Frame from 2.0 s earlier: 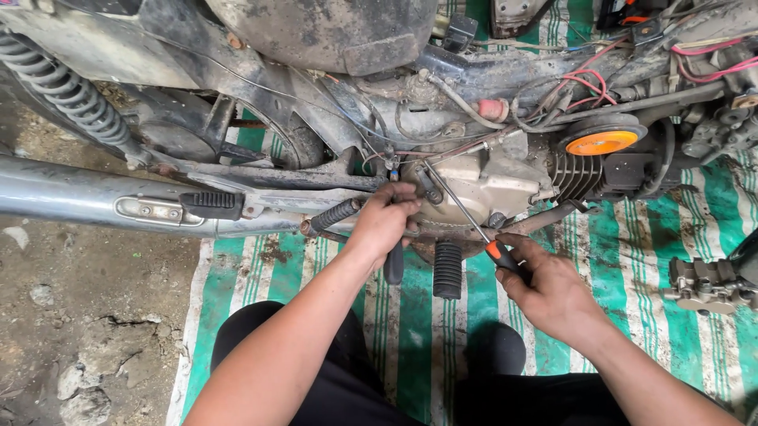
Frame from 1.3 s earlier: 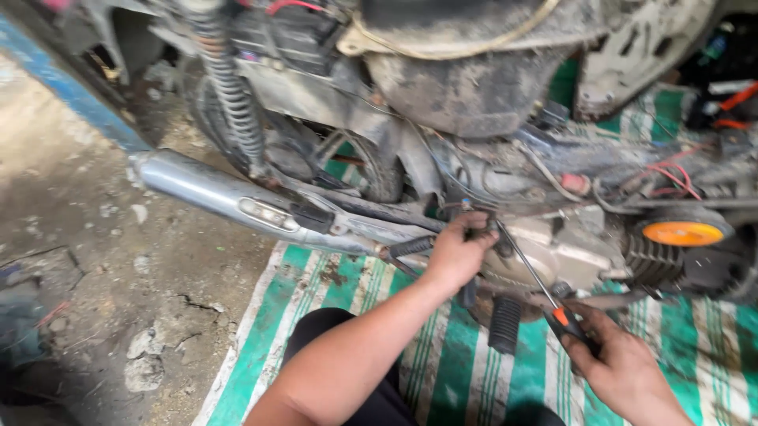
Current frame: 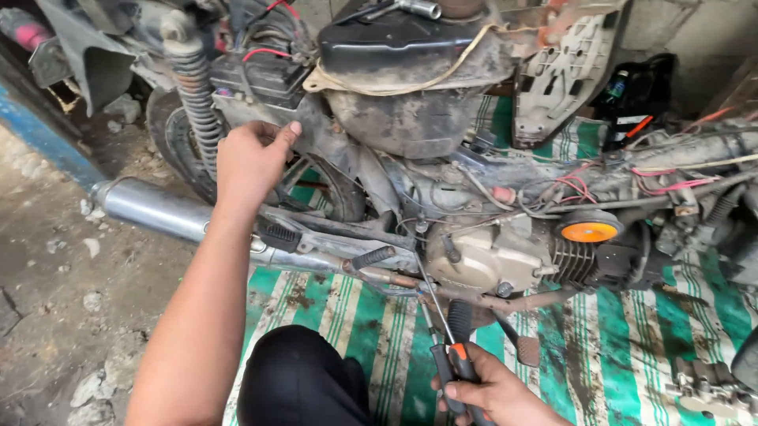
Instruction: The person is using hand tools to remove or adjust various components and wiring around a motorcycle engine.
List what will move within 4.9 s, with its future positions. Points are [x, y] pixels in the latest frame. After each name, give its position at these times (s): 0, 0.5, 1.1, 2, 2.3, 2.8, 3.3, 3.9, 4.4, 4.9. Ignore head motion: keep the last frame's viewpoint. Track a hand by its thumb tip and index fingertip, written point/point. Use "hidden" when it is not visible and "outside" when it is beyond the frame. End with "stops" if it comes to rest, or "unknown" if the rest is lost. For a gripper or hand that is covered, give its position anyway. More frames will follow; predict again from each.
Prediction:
orange and black screwdriver: [456, 347] [465, 346] [467, 340] [474, 330] [481, 343] [491, 344] [518, 330] [518, 332] [525, 330] [525, 329]
gray-handled socket driver: [438, 349] [450, 348] [452, 340] [464, 331] [470, 344] [480, 345] [503, 331] [505, 333] [510, 330] [511, 328]
left hand: [293, 130]/[278, 144] [279, 70]/[277, 71] [297, 41]/[287, 32] [432, 232]/[411, 237] [446, 237]/[451, 236] [433, 229]/[435, 221] [431, 234]/[433, 217] [490, 235]/[489, 215] [479, 227]/[477, 222] [455, 299]/[474, 274]
right hand: [453, 389]/[443, 351] [470, 393]/[457, 359] [469, 382]/[462, 356] [472, 376]/[467, 348] [477, 386]/[472, 356] [487, 387]/[483, 349] [505, 375]/[499, 346] [505, 372]/[503, 342] [512, 370]/[508, 343] [512, 368]/[507, 340]

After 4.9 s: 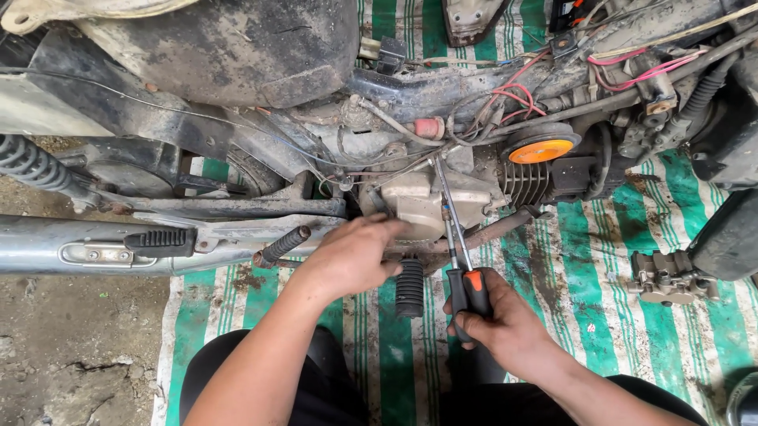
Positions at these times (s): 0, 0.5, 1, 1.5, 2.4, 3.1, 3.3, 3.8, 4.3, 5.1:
orange and black screwdriver: [471, 272] [482, 267] [488, 266] [497, 264] [490, 270] [483, 268] [482, 271] [495, 269] [484, 275] [482, 275]
gray-handled socket driver: [456, 276] [464, 270] [470, 266] [477, 264] [472, 269] [468, 269] [467, 271] [475, 265] [466, 274] [465, 274]
bundle of red and black wires: [512, 101] [512, 101] [512, 101] [502, 87] [511, 85] [524, 95] stops
left hand: [387, 265]/[405, 227] [419, 206]/[431, 168] [446, 173]/[454, 140] [451, 99]/[453, 83] [498, 79]/[490, 68] [442, 244]/[453, 224] [421, 255]/[429, 233] [406, 261]/[407, 239] [410, 264]/[411, 249] [409, 262]/[408, 248]
right hand: [463, 320]/[455, 288] [463, 312]/[462, 282] [471, 311]/[466, 279] [486, 317]/[473, 275] [484, 321]/[470, 282] [480, 320]/[467, 280] [475, 318]/[465, 282] [477, 311]/[470, 272] [467, 320]/[462, 283] [469, 321]/[462, 283]

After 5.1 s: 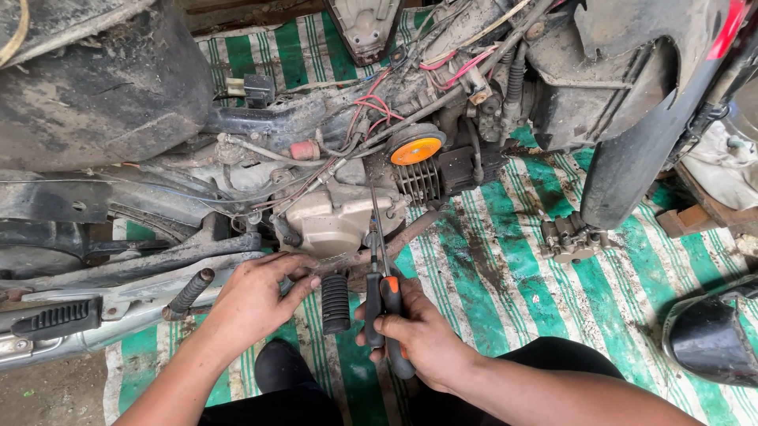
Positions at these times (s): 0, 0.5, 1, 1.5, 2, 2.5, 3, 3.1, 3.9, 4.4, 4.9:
orange and black screwdriver: [390, 278] [389, 280] [382, 292] [376, 293] [358, 313] [359, 323] [359, 317] [359, 318] [363, 306] [436, 206] [444, 200]
gray-handled socket driver: [373, 280] [372, 283] [367, 293] [362, 295] [343, 319] [344, 333] [346, 327] [346, 327] [349, 314] [418, 207] [425, 200]
left hand: [310, 282]/[311, 269] [312, 279]/[313, 266] [312, 279]/[312, 265] [309, 281]/[308, 268] [307, 285]/[306, 258] [292, 278]/[291, 247] [296, 284]/[295, 259] [296, 284]/[295, 261] stops
right hand: [382, 325]/[375, 290] [383, 327]/[374, 293] [377, 342]/[370, 305] [373, 344]/[366, 305] [366, 367]/[352, 334] [371, 380]/[346, 332] [372, 372]/[349, 337] [371, 371]/[350, 338] [374, 361]/[354, 328] [420, 255]/[416, 216] [419, 253]/[421, 214]

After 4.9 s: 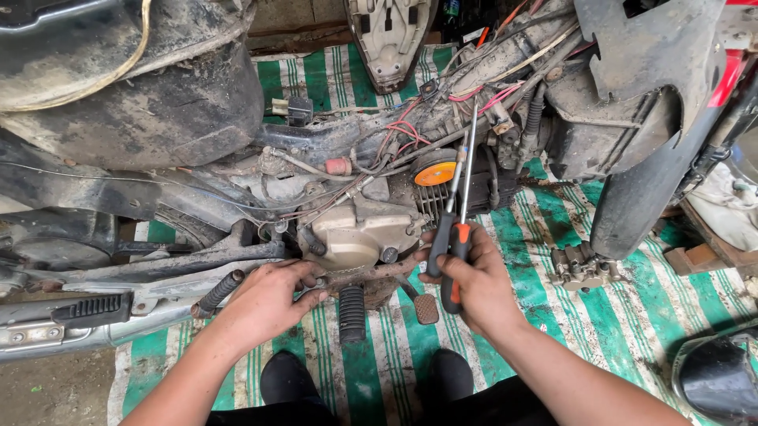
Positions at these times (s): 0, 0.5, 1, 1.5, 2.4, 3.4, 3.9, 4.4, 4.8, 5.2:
orange and black screwdriver: [463, 220] [465, 216] [419, 264] [420, 265] [380, 284] [389, 292] [395, 277] [405, 259] [405, 260] [375, 280]
gray-handled socket driver: [445, 219] [446, 212] [404, 265] [403, 268] [369, 289] [375, 297] [382, 280] [391, 260] [391, 262] [360, 282]
kick-start lever with ribbed rubber grip: [207, 304] [207, 304] [207, 304] [207, 304] [207, 304] [207, 304] [207, 304] [231, 299] [228, 306] [213, 321]
left hand: [319, 296]/[317, 275] [323, 293]/[321, 272] [345, 265]/[334, 270] [330, 264]/[326, 250] [296, 283]/[290, 269] [348, 380]/[337, 362] [307, 328]/[299, 318] [244, 287]/[262, 268] [285, 282]/[258, 283] [271, 300]/[254, 324]
right hand: [438, 268]/[441, 232] [441, 262]/[443, 223] [415, 309]/[409, 266] [419, 306]/[407, 272] [394, 321]/[376, 296] [399, 331]/[382, 307] [401, 316]/[387, 291] [411, 299]/[396, 270] [412, 302]/[394, 272] [377, 319]/[366, 283]

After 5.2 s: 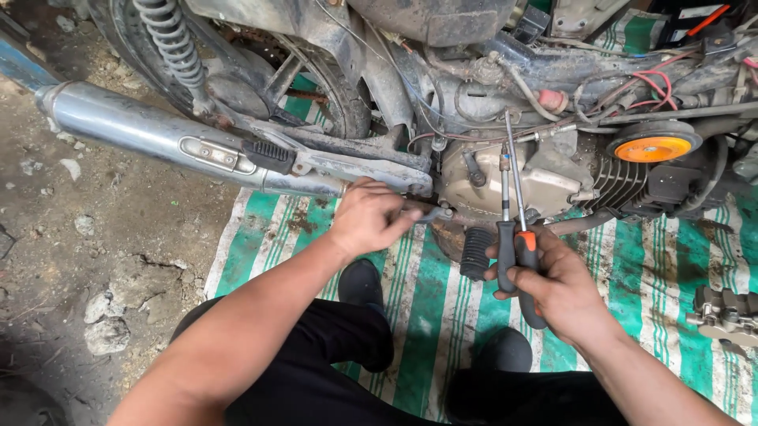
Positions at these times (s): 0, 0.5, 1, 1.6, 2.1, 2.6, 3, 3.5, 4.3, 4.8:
orange and black screwdriver: [525, 232] [535, 233] [534, 232] [572, 261] [585, 278] [587, 284] [534, 228] [410, 234] [435, 247] [426, 239]
gray-handled socket driver: [506, 227] [516, 228] [515, 227] [554, 256] [565, 270] [567, 277] [513, 224] [397, 239] [423, 250] [414, 246]
kick-start lever with ribbed rubber grip: [362, 199] [353, 205] [348, 209] [346, 211] [361, 229] [361, 231] [350, 190] [342, 215] [349, 202] [354, 192]
left hand: [414, 205]/[386, 220] [378, 226]/[362, 216] [352, 229]/[349, 231] [347, 229]/[337, 234] [363, 241]/[354, 246] [366, 245]/[356, 249] [368, 210]/[344, 212] [341, 230]/[337, 237] [415, 282]/[408, 278] [369, 217]/[339, 209]
right hand: [510, 270]/[509, 231] [516, 271]/[517, 233] [518, 271]/[517, 233] [558, 308]/[553, 266] [570, 331]/[567, 282] [573, 330]/[568, 288] [528, 282]/[515, 234] [422, 272]/[410, 247] [449, 287]/[431, 241] [441, 282]/[428, 248]

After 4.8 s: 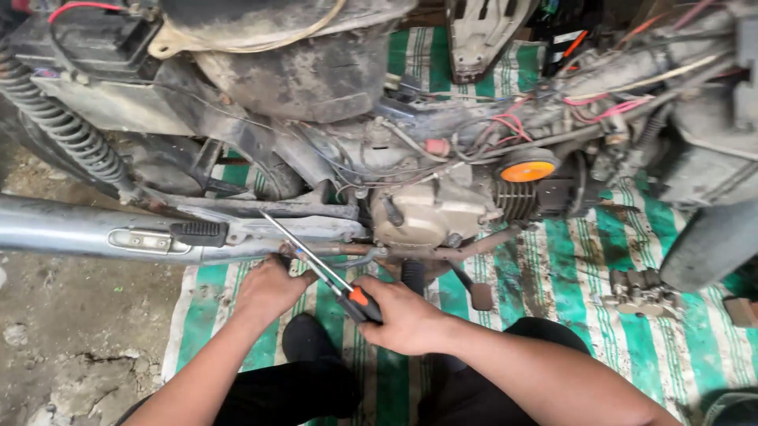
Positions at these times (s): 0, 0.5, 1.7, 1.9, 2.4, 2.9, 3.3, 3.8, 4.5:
orange and black screwdriver: [351, 290] [354, 283] [389, 268] [380, 277] [389, 269] [425, 229] [427, 228] [449, 232] [455, 240]
gray-handled socket driver: [341, 298] [345, 289] [382, 275] [376, 285] hidden hidden hidden hidden hidden
kick-start lever with ribbed rubber grip: [288, 253] [279, 259] [318, 285] [279, 263] [293, 246] [322, 273] stops
left hand: [308, 272]/[279, 270] [298, 268]/[273, 281] [313, 290]/[300, 295] [296, 273]/[279, 286] [302, 271]/[258, 257] [429, 310]/[429, 284] [521, 304]/[528, 285] [522, 295]/[521, 276] [506, 296]/[510, 278]
right hand: [369, 326]/[355, 296] [374, 321]/[361, 297] [404, 309]/[397, 279] [403, 319]/[390, 287] [412, 309]/[399, 274] [435, 272]/[428, 237] [439, 271]/[429, 233] [459, 268]/[449, 239] [467, 273]/[455, 247]

